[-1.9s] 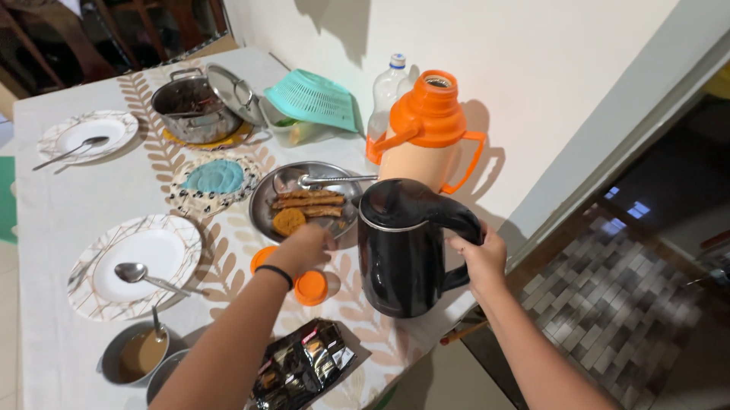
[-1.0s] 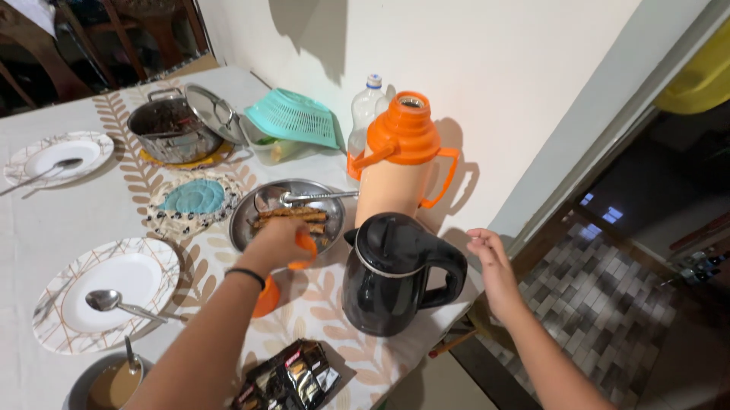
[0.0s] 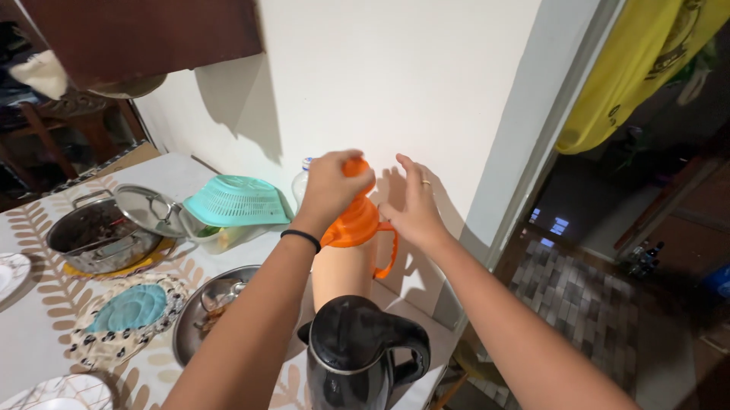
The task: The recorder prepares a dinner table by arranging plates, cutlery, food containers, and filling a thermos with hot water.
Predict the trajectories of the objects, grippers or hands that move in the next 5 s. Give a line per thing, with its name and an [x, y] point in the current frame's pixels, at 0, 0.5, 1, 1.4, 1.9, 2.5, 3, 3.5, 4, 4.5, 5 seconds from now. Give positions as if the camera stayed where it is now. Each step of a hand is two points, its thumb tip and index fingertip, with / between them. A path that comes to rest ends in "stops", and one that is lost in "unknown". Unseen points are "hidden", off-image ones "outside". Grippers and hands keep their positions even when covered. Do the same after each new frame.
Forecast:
small orange thermos stopper: [357, 174] [359, 185] [353, 177] [363, 173] [360, 174] [369, 171] [346, 196] [346, 196] [346, 196] [346, 196] hidden
orange thermos cup cap: [217, 400] [217, 400] [217, 400] [217, 400] [217, 400] [217, 400] [218, 409] outside [228, 369] [304, 202] [359, 174]
left hand: [369, 174]/[361, 153] [368, 188]/[363, 182] [364, 197]/[368, 156] [384, 168]/[372, 168] [372, 183]/[351, 145] [375, 175]/[373, 174] [323, 223]/[305, 197] [251, 390]/[223, 356] [245, 349]/[222, 315] [305, 183]/[280, 167] [375, 177]/[358, 154]
right hand: [385, 204]/[399, 155] [393, 203]/[386, 166] [381, 185]/[380, 171] [390, 181]/[385, 167] [391, 179]/[380, 168] [386, 189]/[384, 171] [368, 205]/[375, 175] [329, 293]/[319, 283] [356, 287]/[346, 276] [383, 248]/[384, 221] [396, 203]/[397, 189]

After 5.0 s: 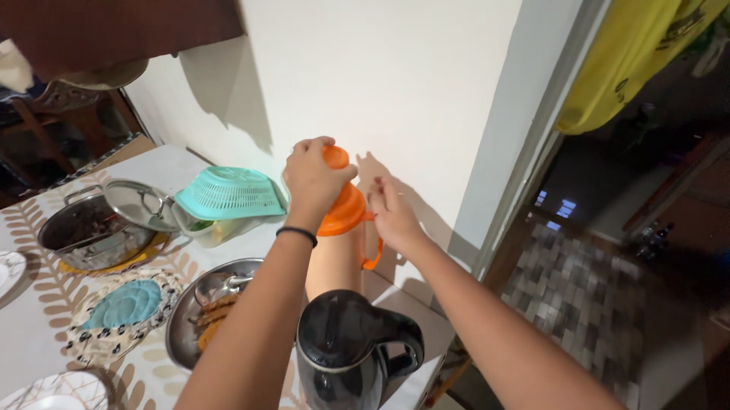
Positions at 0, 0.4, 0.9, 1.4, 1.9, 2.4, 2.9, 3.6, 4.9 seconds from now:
black electric kettle: [346, 351] [346, 351] [346, 351] [346, 351] [346, 351] [346, 351] [353, 343] outside hidden
left hand: [350, 168]/[331, 143] [335, 176]/[281, 139] [336, 157]/[296, 140] [360, 174]/[315, 145] [361, 180]/[319, 148] [312, 205]/[291, 189] [285, 266]/[268, 254] [293, 320]/[293, 306] outside
right hand: [375, 194]/[376, 179] [366, 194]/[365, 187] [370, 193]/[366, 189] [376, 193]/[372, 191] [379, 199]/[377, 192] [406, 269]/[408, 265] [415, 305]/[407, 324] outside unknown

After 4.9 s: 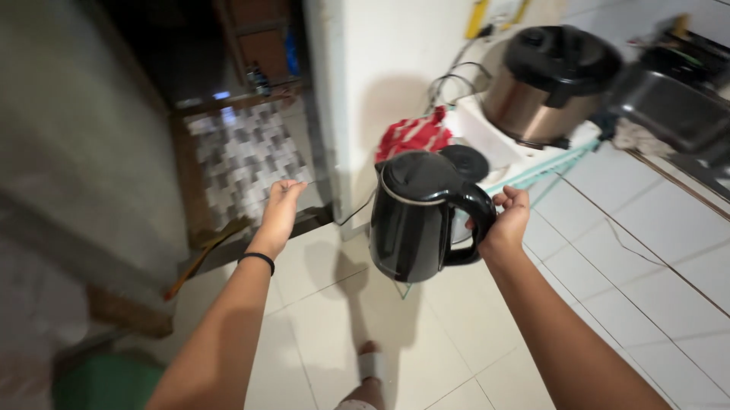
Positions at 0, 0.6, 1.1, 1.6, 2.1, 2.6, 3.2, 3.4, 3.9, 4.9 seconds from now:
black electric kettle: [415, 216] [483, 142] [476, 139] [480, 138] [477, 151] stops
black hinged rice cooker lid: [562, 59] [562, 59] [562, 59] [562, 59] [562, 59] [562, 59] [562, 70] [575, 68] [583, 63] outside
left hand: [300, 183]/[296, 185] [403, 110]/[398, 116] [433, 102]/[423, 107] [441, 100]/[431, 105] [486, 79]/[483, 69] [546, 82]/[548, 68] [568, 79]/[568, 66] [580, 77]/[578, 72] [591, 51]/[586, 46] outside
right hand: [510, 186]/[501, 199] [569, 130]/[560, 139] [546, 137]/[535, 139] [539, 138]/[530, 139] [555, 158]/[552, 159] [614, 159]/[611, 159] [637, 103]/[631, 98] [635, 99]/[629, 94] [605, 94]/[630, 62] [618, 6]/outside

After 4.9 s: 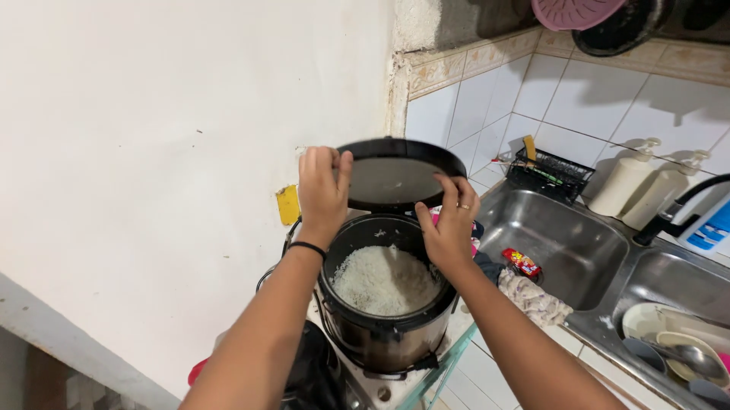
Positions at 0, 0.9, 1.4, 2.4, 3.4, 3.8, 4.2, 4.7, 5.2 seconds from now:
black hinged rice cooker lid: [396, 174] [395, 136] stops
dark grey and yellow cloth: [488, 269] [488, 269] [488, 269] [508, 246] [514, 258] [509, 275] [419, 288] [317, 274] [298, 239]
beige patterned cloth: [533, 298] [533, 298] [533, 298] [535, 277] [534, 277] [540, 292] [482, 269] [460, 272] [459, 267]
left hand: [349, 154]/[337, 163] [370, 192]/[368, 180] [465, 214]/[461, 205] [510, 258]/[508, 242] [512, 229]/[503, 236] [506, 244]/[503, 252] [414, 239]/[410, 253] [304, 222]/[300, 230] [284, 207]/[268, 210]
right hand: [420, 205]/[438, 175] [440, 184]/[442, 166] [501, 240]/[506, 227] [539, 288]/[545, 261] [528, 292]/[538, 269] [518, 290]/[527, 282] [491, 248]/[491, 254] [463, 245]/[467, 246] [460, 241]/[473, 231]

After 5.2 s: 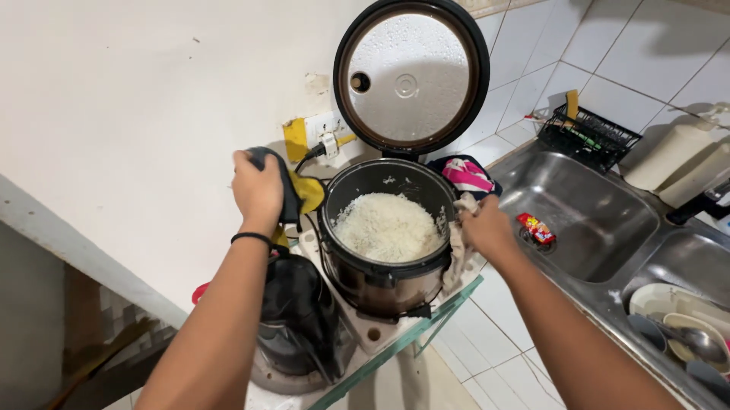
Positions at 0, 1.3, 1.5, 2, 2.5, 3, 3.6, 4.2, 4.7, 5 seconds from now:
dark grey and yellow cloth: [287, 191] [321, 207] [321, 206] [314, 207] [303, 178] [306, 219] [279, 334] outside hidden hidden
beige patterned cloth: [460, 239] [461, 246] [459, 248] [460, 238] [474, 219] [514, 249] [523, 297] outside outside hidden
metal inner pot of rice: [389, 216] [391, 212] [389, 212] [390, 207] [393, 185] [413, 222] [398, 289] outside outside hidden
left hand: [270, 155]/[255, 157] [322, 181]/[318, 188] [322, 180]/[321, 186] [317, 168]/[326, 176] [305, 129]/[320, 139] [297, 170]/[318, 180] [245, 280]/[273, 275] outside unknown
right hand: [464, 213]/[482, 203] [462, 202]/[470, 205] [459, 205]/[467, 208] [472, 193]/[466, 198] [497, 164]/[486, 170] [521, 173]/[504, 178] [491, 204]/[473, 211] outside outside unknown

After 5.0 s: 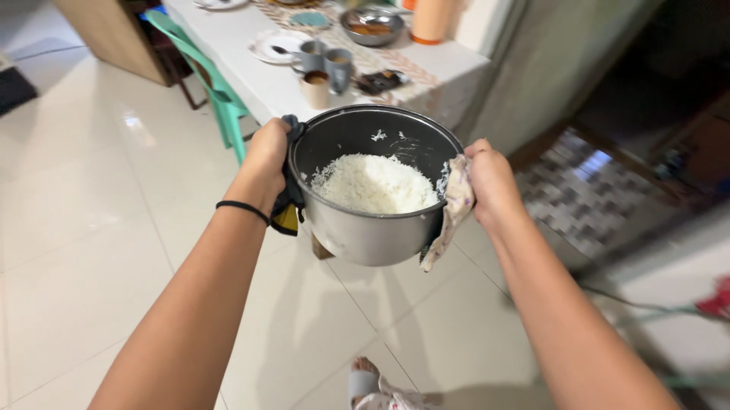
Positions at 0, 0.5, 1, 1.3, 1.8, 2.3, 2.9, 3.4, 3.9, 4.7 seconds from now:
dark grey and yellow cloth: [289, 182] [178, 150] [146, 92] [148, 55] [182, 11] outside [304, 8] [322, 27] stops
beige patterned cloth: [453, 207] [325, 152] [261, 103] [253, 64] [268, 16] [310, 10] [352, 23] [362, 38] [361, 38] [356, 42]
metal inner pot of rice: [374, 184] [256, 138] [208, 85] [204, 51] [228, 6] outside [331, 9] [346, 27] stops
left hand: [288, 121]/[302, 128] [165, 91]/[181, 98] [140, 42]/[155, 51] [140, 7]/[154, 15] outside outside outside [329, 8]/[335, 15] stops
right hand: [471, 145]/[457, 152] [332, 99]/[326, 104] [267, 57]/[266, 62] [258, 24]/[257, 29] outside outside [365, 2]/[362, 5] [373, 24]/[375, 26] stops

